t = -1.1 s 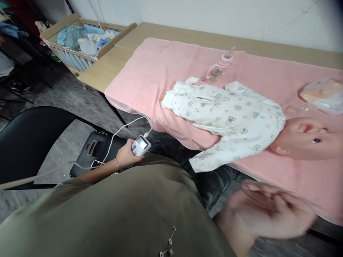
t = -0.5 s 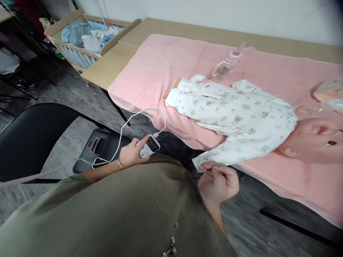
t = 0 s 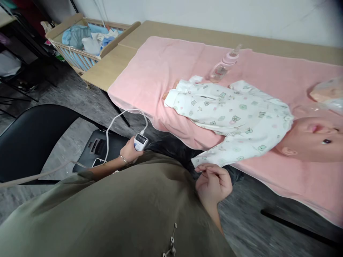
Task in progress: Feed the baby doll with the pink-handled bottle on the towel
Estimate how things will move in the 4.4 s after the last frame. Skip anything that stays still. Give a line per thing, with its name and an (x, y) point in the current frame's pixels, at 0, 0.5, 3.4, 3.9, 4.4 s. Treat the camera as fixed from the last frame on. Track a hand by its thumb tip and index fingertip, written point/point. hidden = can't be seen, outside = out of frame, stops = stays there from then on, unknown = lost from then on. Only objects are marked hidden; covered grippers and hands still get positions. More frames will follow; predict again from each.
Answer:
small white device with screen and cable: (140, 142) (113, 147) hidden hidden hidden
left hand: (142, 151)/(136, 138) (118, 145)/(114, 145) unknown
right hand: (208, 169)/(210, 171) (216, 170)/(218, 171) unknown

